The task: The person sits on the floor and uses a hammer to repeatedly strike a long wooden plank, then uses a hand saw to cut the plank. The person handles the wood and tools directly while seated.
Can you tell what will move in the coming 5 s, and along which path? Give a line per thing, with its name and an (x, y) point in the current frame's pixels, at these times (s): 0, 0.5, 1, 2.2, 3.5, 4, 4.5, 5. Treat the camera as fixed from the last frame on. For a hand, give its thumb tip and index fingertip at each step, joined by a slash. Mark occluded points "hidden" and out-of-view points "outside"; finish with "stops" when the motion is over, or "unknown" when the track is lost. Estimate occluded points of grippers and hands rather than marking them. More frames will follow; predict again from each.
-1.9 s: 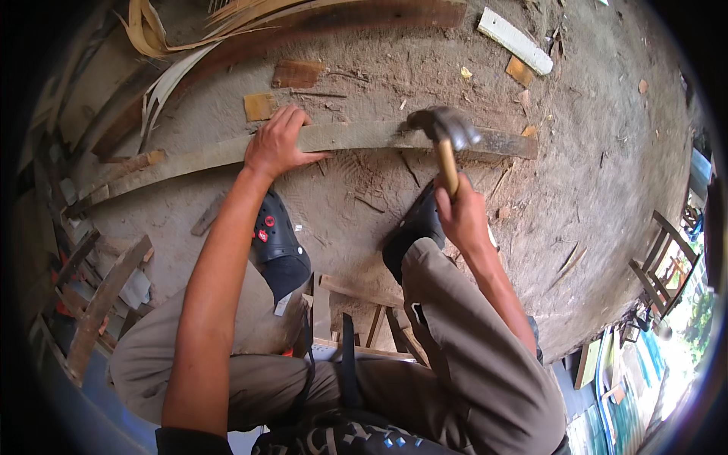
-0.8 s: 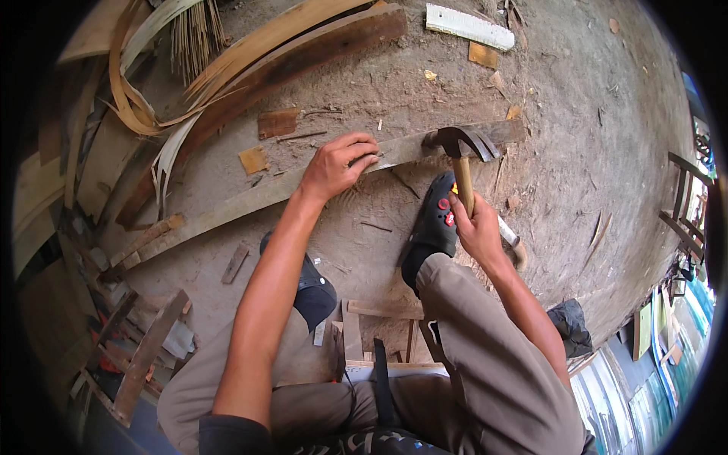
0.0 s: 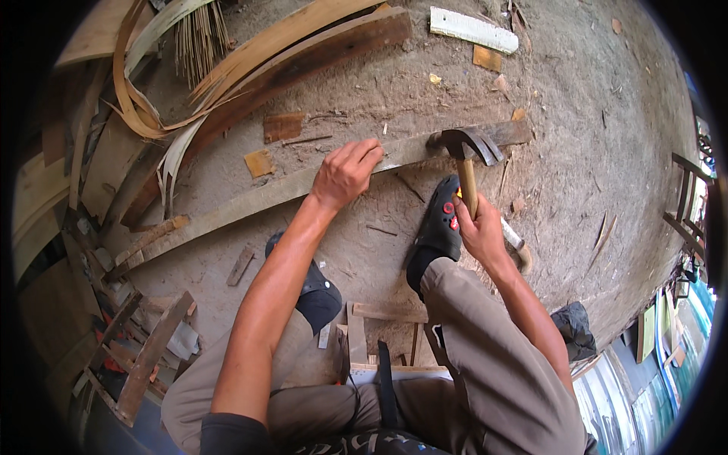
claw hammer with wooden handle: (465, 168) (463, 178) (460, 177) (368, 156) (385, 154) (389, 155) (400, 160) (620, 119)
long grey wooden plank: (326, 175) (329, 179) (328, 181) (294, 195) (304, 184) stops
left hand: (372, 157)/(377, 150) (381, 167)/(380, 158) (379, 162)/(374, 152) (312, 166)/(311, 160) (311, 159)/(309, 154) stops
right hand: (456, 200)/(459, 205) (455, 209)/(457, 205) (453, 209)/(457, 205) (411, 152)/(397, 145) (419, 170)/(421, 157) (427, 166)/(419, 147) (443, 169)/(429, 146) (627, 149)/(627, 136)

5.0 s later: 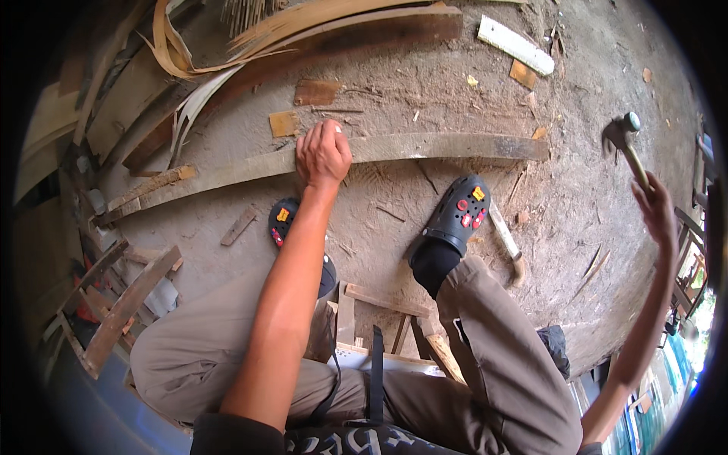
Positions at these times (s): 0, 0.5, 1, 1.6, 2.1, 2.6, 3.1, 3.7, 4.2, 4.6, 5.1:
claw hammer with wooden handle: (632, 157) (451, 144) (442, 152) (451, 159) (449, 165) (417, 173) (388, 184) (368, 240) (353, 236) (380, 231) (376, 239)
long grey wooden plank: (324, 154) (326, 153) (313, 158) (321, 158) (318, 162) (309, 161) (304, 162) (287, 163) stops
left hand: (338, 132)/(337, 128) (336, 129)/(334, 128) (340, 135)/(336, 133) (344, 138)/(341, 135) (344, 139)/(342, 139) (322, 169)/(302, 141) (302, 181)/(281, 156) (303, 175)/(282, 145) (312, 223)/(314, 206) (345, 207)/(350, 205) (335, 203)/(340, 206)
right hand: (634, 186)/(636, 174) (457, 180)/(458, 175) (464, 186)/(478, 183) (456, 206)/(468, 216) (464, 212)/(477, 210) (441, 201)/(459, 201) (365, 205)/(376, 209) (406, 268)/(390, 237) (389, 265)/(370, 230) (412, 262)/(397, 226) (401, 265)/(400, 241)

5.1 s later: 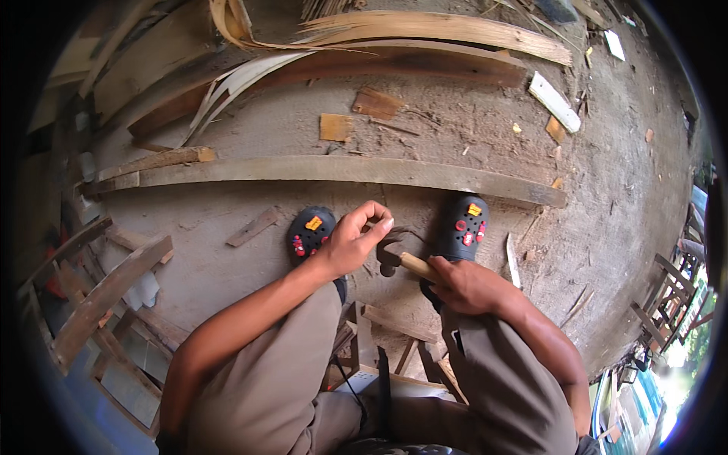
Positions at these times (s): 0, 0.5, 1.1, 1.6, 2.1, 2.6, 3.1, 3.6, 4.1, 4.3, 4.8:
claw hammer with wooden handle: (412, 263) (450, 179) (441, 173) (424, 183) (432, 205) (470, 170) (456, 181) (463, 177) (424, 168) (423, 187) (420, 212)
left hand: (389, 222)/(389, 226) (346, 182)/(330, 142) (343, 183)/(329, 150) stops
right hand: (435, 291)/(434, 268) (449, 198)/(465, 219) (431, 201)/(437, 213) (409, 201)/(423, 219) (433, 217)/(444, 242) (463, 200)/(470, 201) (467, 212)/(475, 193) (458, 201)/(458, 194) (427, 212)/(438, 167) (426, 230)/(436, 182) (426, 247)/(433, 206)

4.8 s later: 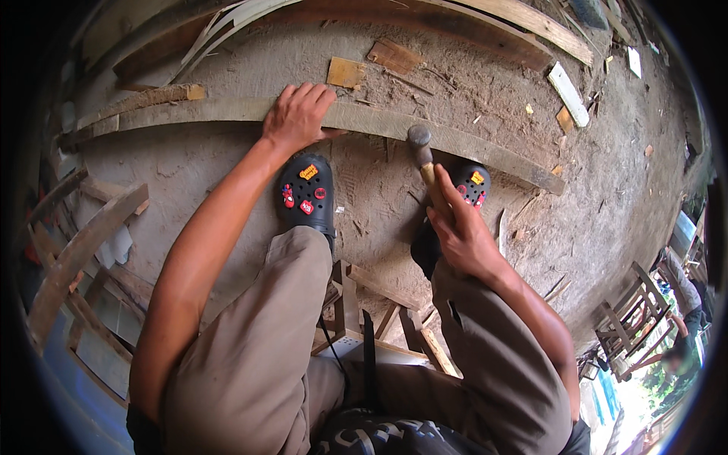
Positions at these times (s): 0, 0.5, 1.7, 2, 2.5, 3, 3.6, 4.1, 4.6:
claw hammer with wooden handle: (428, 173) (486, 154) (477, 136) (486, 155) (481, 159) (484, 158) (496, 150) (480, 141) (455, 134)
left hand: (343, 133)/(331, 96) (341, 133)/(330, 98) (343, 132)/(331, 96) (336, 132)/(335, 98) (312, 121)/(311, 84) (248, 111)/(242, 101) (365, 139)/(360, 89) (357, 139)/(349, 101) (358, 136)/(350, 100)
right hand: (430, 210)/(441, 168) (482, 180)/(489, 164) (489, 166)/(490, 145) (487, 175)/(478, 173) (479, 180)/(473, 177) (485, 178)/(476, 179) (487, 180)/(504, 163) (471, 158)/(477, 158) (444, 154)/(468, 117)

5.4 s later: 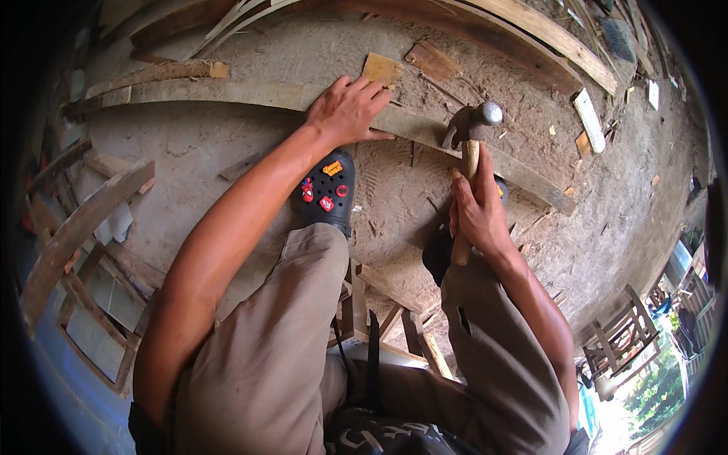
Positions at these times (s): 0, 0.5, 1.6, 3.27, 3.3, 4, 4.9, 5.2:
claw hammer with wooden handle: (470, 157) (470, 153) (541, 205) (532, 122) (531, 117) (528, 116) (444, 179) (445, 181)
right hand: (456, 174)/(476, 142) (464, 182)/(468, 157) (535, 216)/(527, 204) (521, 140)/(516, 125) (524, 127)/(521, 114) (521, 127)/(516, 115) (441, 196)/(442, 200) (447, 202)/(449, 185)

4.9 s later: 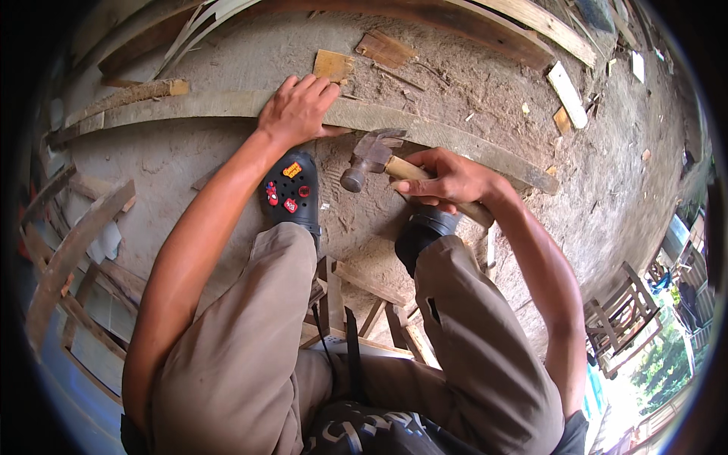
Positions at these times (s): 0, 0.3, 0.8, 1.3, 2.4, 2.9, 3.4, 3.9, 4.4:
claw hammer with wooden handle: (403, 171) (405, 172) (435, 207) (439, 181) (433, 136) (441, 140) (420, 128) (419, 135) (430, 146)
right hand: (398, 189)/(404, 192) (407, 194)/(411, 176) (431, 219)/(439, 196) (434, 191)/(451, 178) (440, 160)/(434, 120) (462, 156)/(442, 128) (441, 146)/(418, 121) (446, 153)/(419, 133) (450, 170)/(435, 138)

